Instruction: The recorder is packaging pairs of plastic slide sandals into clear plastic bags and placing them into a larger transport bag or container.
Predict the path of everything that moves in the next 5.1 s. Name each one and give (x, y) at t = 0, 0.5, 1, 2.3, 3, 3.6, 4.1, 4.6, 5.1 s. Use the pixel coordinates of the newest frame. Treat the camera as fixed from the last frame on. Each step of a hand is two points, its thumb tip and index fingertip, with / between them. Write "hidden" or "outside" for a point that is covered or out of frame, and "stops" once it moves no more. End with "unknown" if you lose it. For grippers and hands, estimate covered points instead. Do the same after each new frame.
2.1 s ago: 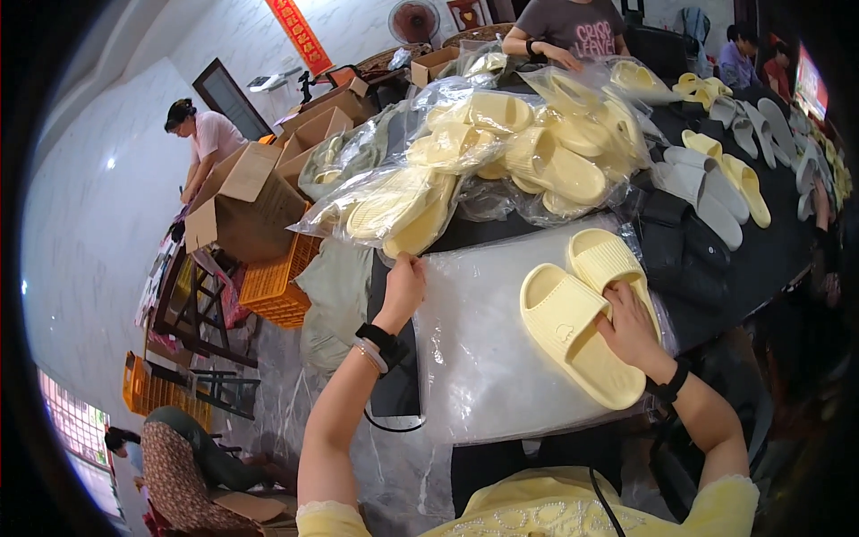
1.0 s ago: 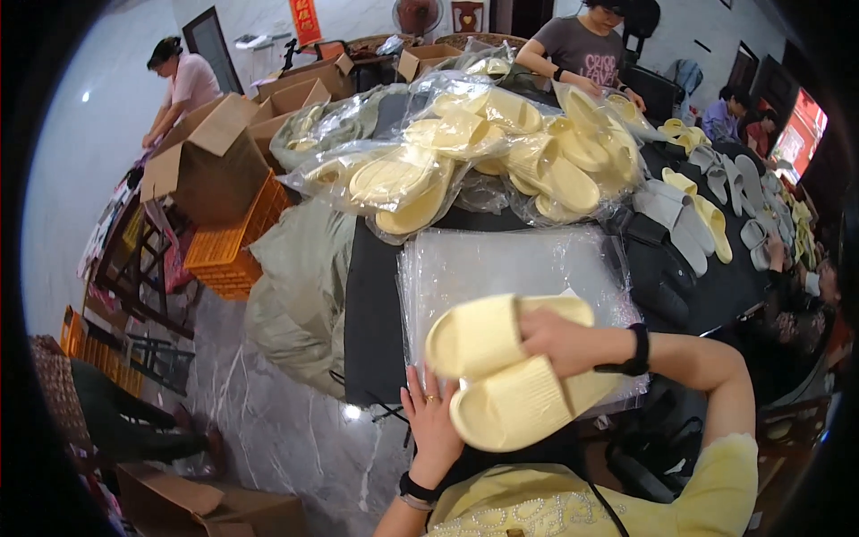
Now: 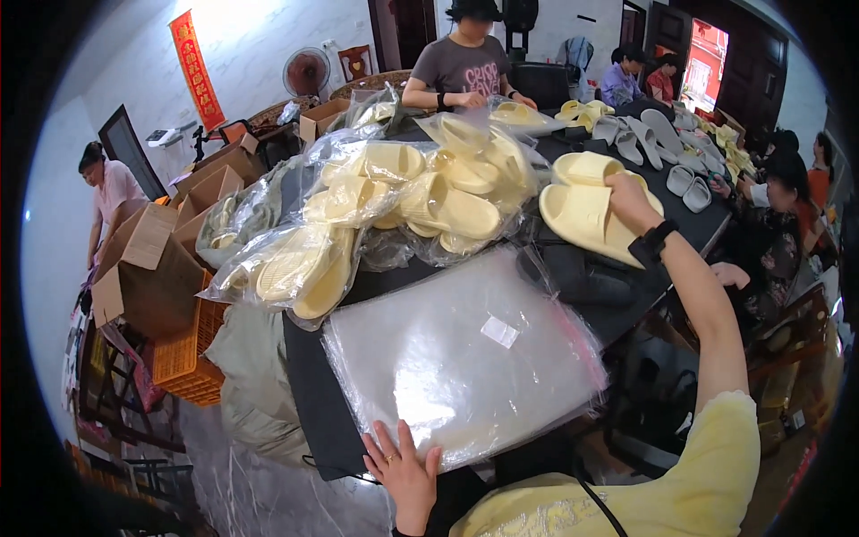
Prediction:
pair of yellow slide sandals: (597, 208) (613, 229) stops
pair of yellow slide sandals: (275, 262) (275, 262) (275, 262) (418, 358) (443, 365) (434, 382) (457, 366) (463, 375) (463, 369)
clear plastic bag: (268, 264) (268, 264) (268, 264) (444, 353) (457, 361) (446, 372) (455, 360) stops
right hand: (607, 192)/(604, 190) (464, 331)/(447, 336) (463, 330)/(445, 345) (482, 289)/(440, 311) (496, 275)/(452, 292) (477, 299)/(445, 304) (496, 296)/(469, 289) (544, 283)/(535, 285) (559, 313)/(559, 301)

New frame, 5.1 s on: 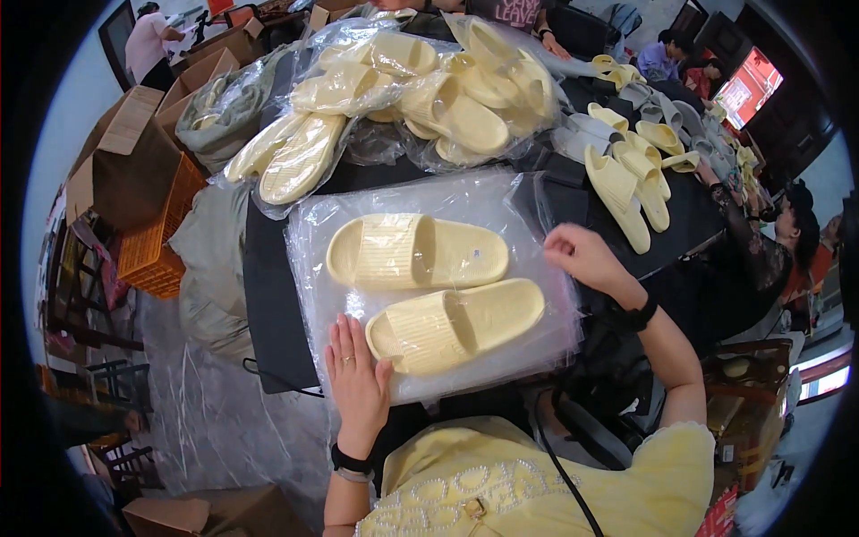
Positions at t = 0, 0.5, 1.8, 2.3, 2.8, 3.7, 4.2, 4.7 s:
pair of yellow slide sandals: (436, 289) (436, 289) (625, 173) (430, 284) (452, 257) (451, 316) (538, 255) (622, 143)
clear plastic bag: (436, 285) (429, 282) (419, 277) stops
left hand: (389, 357)/(353, 322) (387, 357)/(351, 317) (425, 335)/(380, 301) (398, 333)/(381, 301) (418, 330)/(379, 298) (424, 338)/(371, 304) (422, 348)/(367, 311) (431, 347)/(377, 307)
right hand: (550, 255)/(553, 242) (519, 297)/(515, 282) (607, 233)/(597, 216) (430, 303)/(417, 282) (425, 294)/(406, 270) (455, 302)/(439, 276) (549, 254)/(546, 241) (661, 157)/(657, 153)

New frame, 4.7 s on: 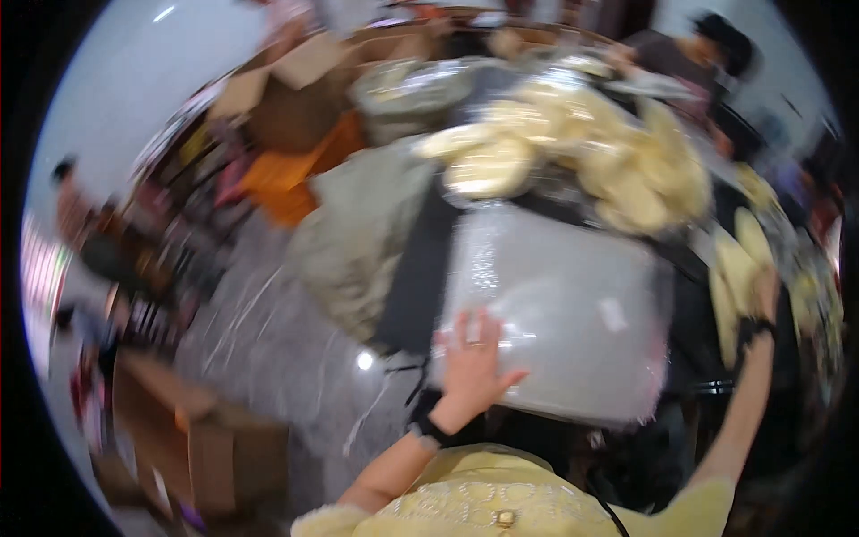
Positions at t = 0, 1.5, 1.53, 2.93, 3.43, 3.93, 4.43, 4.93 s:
pair of yellow slide sandals: (745, 262) (744, 280) stops
pair of yellow slide sandals: (479, 158) (475, 137) (469, 129) (544, 311) (554, 313) (565, 317) stops
clear plastic bag: (479, 161) (494, 140) (481, 132) (559, 319) (565, 317) (572, 321) stops
pair of black slide sandals: hidden (697, 298) (697, 298) (697, 298) (697, 298) (697, 298) (697, 298) (712, 282)
left hand: (537, 373)/(510, 321) (422, 132)/(431, 117) (418, 121)/(421, 108) (479, 274)/(456, 244) (495, 379)/(467, 331) unknown
right hand: (771, 286)/(770, 281) (595, 293)/(569, 294) (595, 293)/(570, 294) (618, 273)/(584, 288) (620, 303)/(612, 290) (657, 320)/(649, 323) (672, 344)/(690, 325) (700, 310)/(716, 294)

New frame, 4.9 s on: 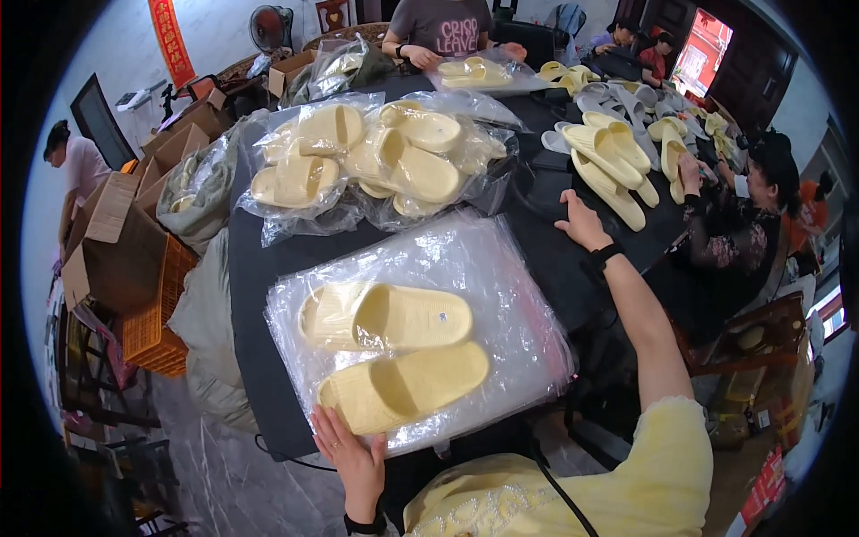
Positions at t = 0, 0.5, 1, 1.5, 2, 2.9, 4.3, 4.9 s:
pair of yellow slide sandals: (395, 352) (395, 352) (395, 352) (395, 352) (395, 352) (458, 304) (372, 281) (440, 329)
left hand: (383, 434)/(328, 410) (368, 443)/(331, 415) (354, 439)/(347, 438) (356, 443)/(353, 445) (363, 428)/(322, 403) (396, 417)/(341, 392) (397, 411)/(353, 387) (385, 400)/(348, 375)
right hand: (559, 224)/(566, 200) (543, 302)/(544, 302) (546, 262)/(509, 284) (570, 245)/(535, 277) (480, 328)/(456, 317) (474, 302)/(468, 290) (377, 258)/(386, 253) (445, 324)/(449, 314)

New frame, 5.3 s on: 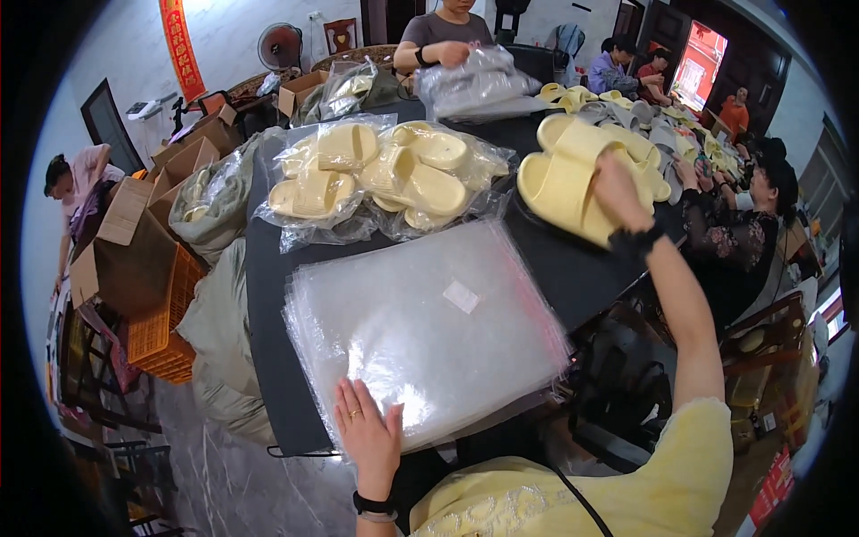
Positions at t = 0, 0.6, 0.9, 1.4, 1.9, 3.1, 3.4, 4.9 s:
pair of yellow slide sandals: (419, 168) (419, 168) (419, 168) (423, 158) (473, 143) (425, 329) stops
clear plastic bag: (432, 170) (432, 170) (432, 170) (435, 159) (469, 148) (441, 343) (440, 342) (434, 338)
right hand: (595, 175)/(594, 169) (487, 298)/(485, 292) (480, 195)/(487, 210) (468, 162)/(468, 172) (571, 160)/(563, 165) (519, 294)/(494, 290) (520, 284)/(503, 293) (521, 251)/(519, 253)

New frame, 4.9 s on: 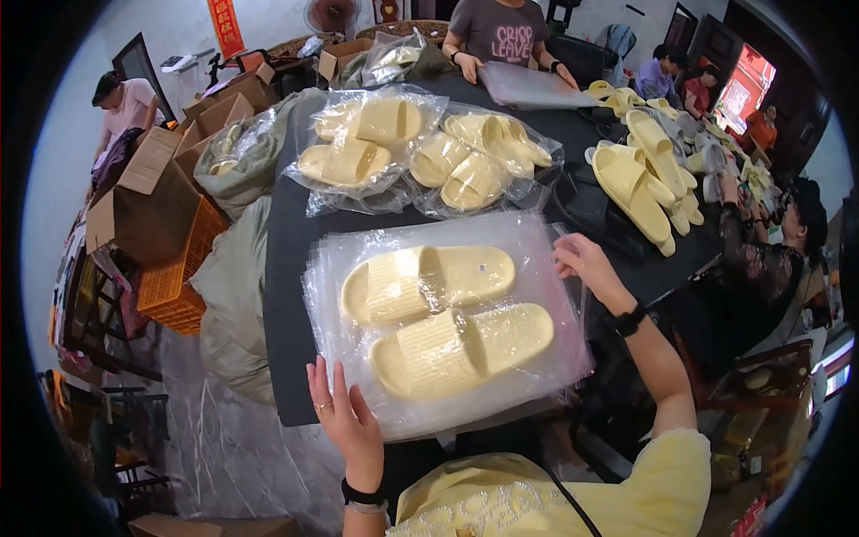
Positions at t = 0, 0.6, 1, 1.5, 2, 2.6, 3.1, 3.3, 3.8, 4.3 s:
pair of yellow slide sandals: (446, 318) (446, 318) (446, 318) (436, 310) (606, 280) (424, 349) (438, 252) (446, 351) (590, 218) (624, 183)
clear plastic bag: (456, 322) (464, 324) (459, 320) (454, 323) (453, 314) (441, 314) stops
left hand: (350, 388)/(338, 362) (417, 390)/(368, 356) (406, 387)/(364, 356) (415, 385)/(361, 356) (446, 393)/(386, 353) (429, 395)/(390, 361) (445, 393)/(386, 356) (428, 390)/(390, 355) (434, 400)/(373, 360) (434, 395)/(374, 361)
right hand: (558, 246)/(555, 247) (608, 301)/(586, 306) (549, 333)/(528, 313) (465, 313)/(448, 303) (629, 283)/(626, 268) (466, 345)/(450, 334) (455, 251)/(451, 240) (462, 342)/(452, 328) (595, 227)/(594, 214) (607, 150)/(611, 130)

